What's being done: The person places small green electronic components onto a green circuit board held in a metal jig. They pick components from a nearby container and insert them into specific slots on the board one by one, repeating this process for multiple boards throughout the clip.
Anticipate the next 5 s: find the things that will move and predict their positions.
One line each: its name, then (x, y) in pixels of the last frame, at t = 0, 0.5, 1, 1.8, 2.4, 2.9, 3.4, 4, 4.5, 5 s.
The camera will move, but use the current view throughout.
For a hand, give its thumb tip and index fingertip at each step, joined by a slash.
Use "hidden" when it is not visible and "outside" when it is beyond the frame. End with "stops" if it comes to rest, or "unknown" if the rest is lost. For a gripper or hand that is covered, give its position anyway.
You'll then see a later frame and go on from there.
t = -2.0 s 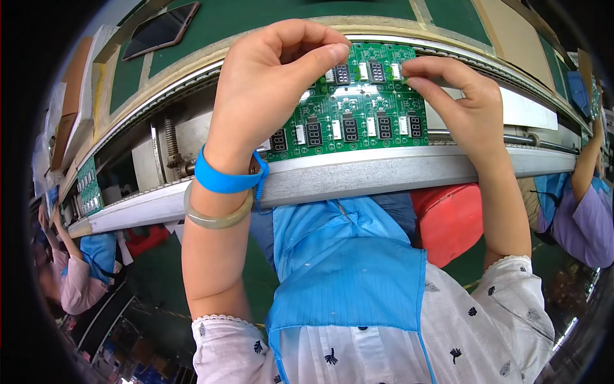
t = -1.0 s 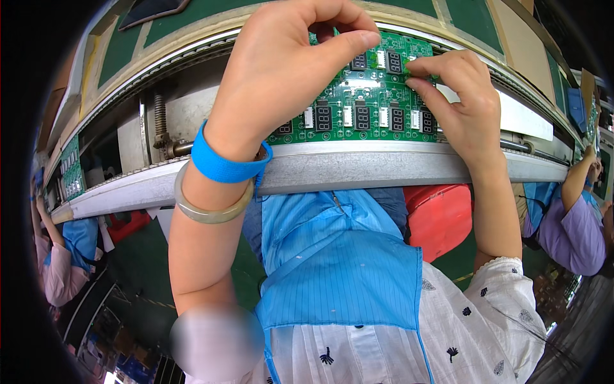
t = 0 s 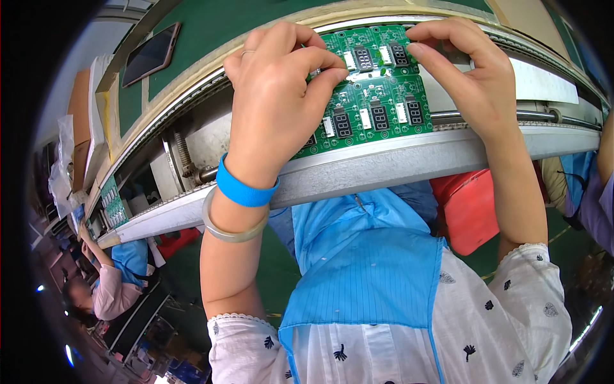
small green LED: hidden hidden hidden hidden hidden hidden hidden hidden (425, 43) (418, 62)
left hand: (333, 74)/(330, 65) (334, 75)/(332, 67) (338, 79)/(335, 70) (341, 78)/(338, 76) (338, 80)/(337, 77) (335, 79)/(333, 75) (315, 29)/(301, 28) outside outside outside
right hand: (415, 52)/(413, 36) (415, 50)/(413, 35) (414, 33)/(413, 18) outside outside outside outside outside (437, 48)/(426, 34) (428, 65)/(421, 54)

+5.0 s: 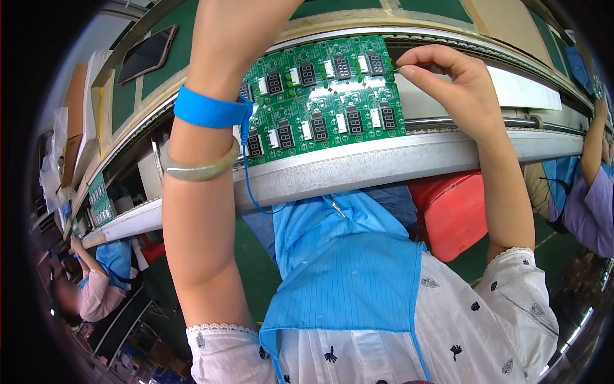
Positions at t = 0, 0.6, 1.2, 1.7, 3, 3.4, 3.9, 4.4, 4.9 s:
left hand: outside (332, 45)/(329, 39) (350, 80)/(350, 70) (350, 93)/(350, 80) (351, 109)/(367, 91) (353, 109)/(362, 90) (354, 111)/(362, 90) (355, 112)/(364, 89) outside
right hand: (406, 73)/(400, 62) (408, 77)/(401, 61) (403, 76)/(399, 47) (400, 76)/(403, 45) (410, 64)/(414, 43) (409, 64)/(414, 42) (411, 65)/(416, 42) (409, 58)/(413, 39) outside

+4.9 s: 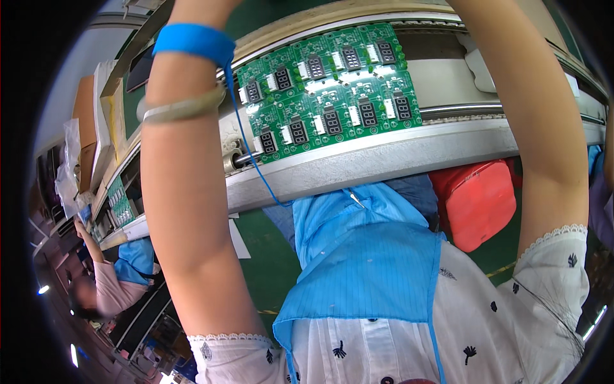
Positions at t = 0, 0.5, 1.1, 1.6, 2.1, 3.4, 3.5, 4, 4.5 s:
small green LED: hidden hidden (424, 24) (430, 65) (432, 72) (420, 102) (421, 103) hidden hidden
small green LED: hidden hidden (332, 39) (351, 82) (346, 84) (334, 90) (334, 90) (372, 97) (369, 91)
left hand: outside outside (325, 47)/(335, 30) (346, 90)/(358, 65) (337, 90)/(348, 73) (322, 95)/(322, 69) (325, 94)/(324, 69) (359, 102)/(358, 71) (357, 102)/(360, 78)
right hand: outside outside (433, 32)/(417, 15) (437, 73)/(429, 57) (445, 83)/(436, 70) (437, 102)/(416, 71) (437, 103)/(415, 72) (393, 113)/(384, 96) (386, 105)/(384, 93)

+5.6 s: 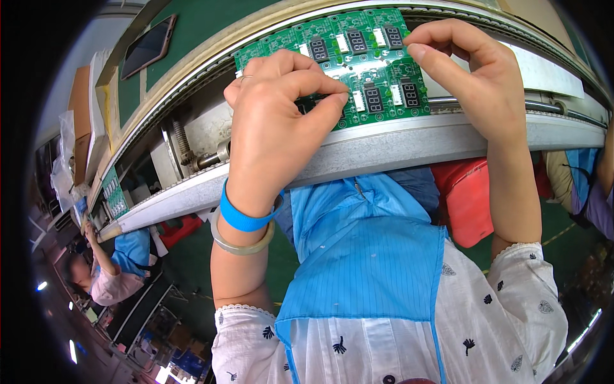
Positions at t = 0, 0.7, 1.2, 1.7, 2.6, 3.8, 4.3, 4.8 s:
left hand: (330, 100)/(332, 87) (331, 101)/(332, 90) (335, 102)/(338, 97) (335, 101)/(335, 96) outside unknown

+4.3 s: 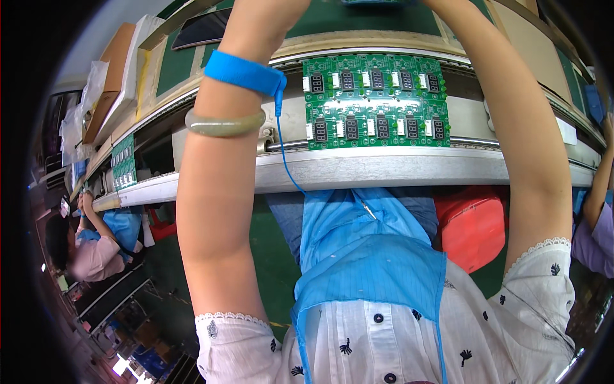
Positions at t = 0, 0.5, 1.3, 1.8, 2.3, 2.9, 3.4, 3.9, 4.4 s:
small green LED: hidden (370, 12) (368, 62) (367, 102) (368, 123) hidden hidden hidden hidden
small green LED: hidden (325, 31) (330, 72) (324, 78) (330, 79) (332, 82) (330, 83) (332, 82) (329, 104)
left hand: outside (317, 30)/(326, 25) (321, 77)/(330, 64) (315, 82)/(323, 70) (320, 84)/(326, 71) (322, 85)/(329, 74) (322, 86)/(329, 74) (323, 87)/(330, 74) (317, 108)/(322, 91)
right hand: outside (379, 13)/(368, 6) (380, 64)/(369, 53) (379, 102)/(366, 91) (382, 122)/(359, 105) (387, 121)/(360, 103) (383, 121)/(354, 104) (426, 67)/(422, 50) (448, 58)/(445, 42)

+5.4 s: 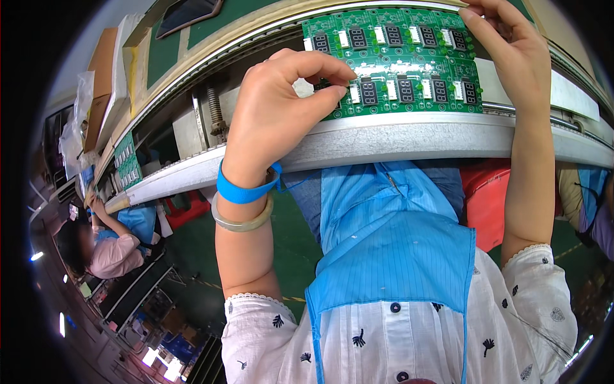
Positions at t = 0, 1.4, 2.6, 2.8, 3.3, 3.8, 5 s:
green circuit board panel with digit displays: (397, 61) (397, 61) (437, 59) (494, 69) (587, 99) stops
left hand: (337, 94)/(345, 74) (337, 93)/(345, 73) (255, 82)/(261, 83) (263, 79)/(267, 80) (282, 67)/(278, 72) (284, 70)/(281, 71) (154, 144)/(149, 149)
right hand: (464, 11)/outside (464, 13)/outside (336, 107)/(366, 78) (435, 80)/(450, 64) (563, 73)/(569, 88) (553, 90)/(552, 90) (552, 95)/(545, 107)

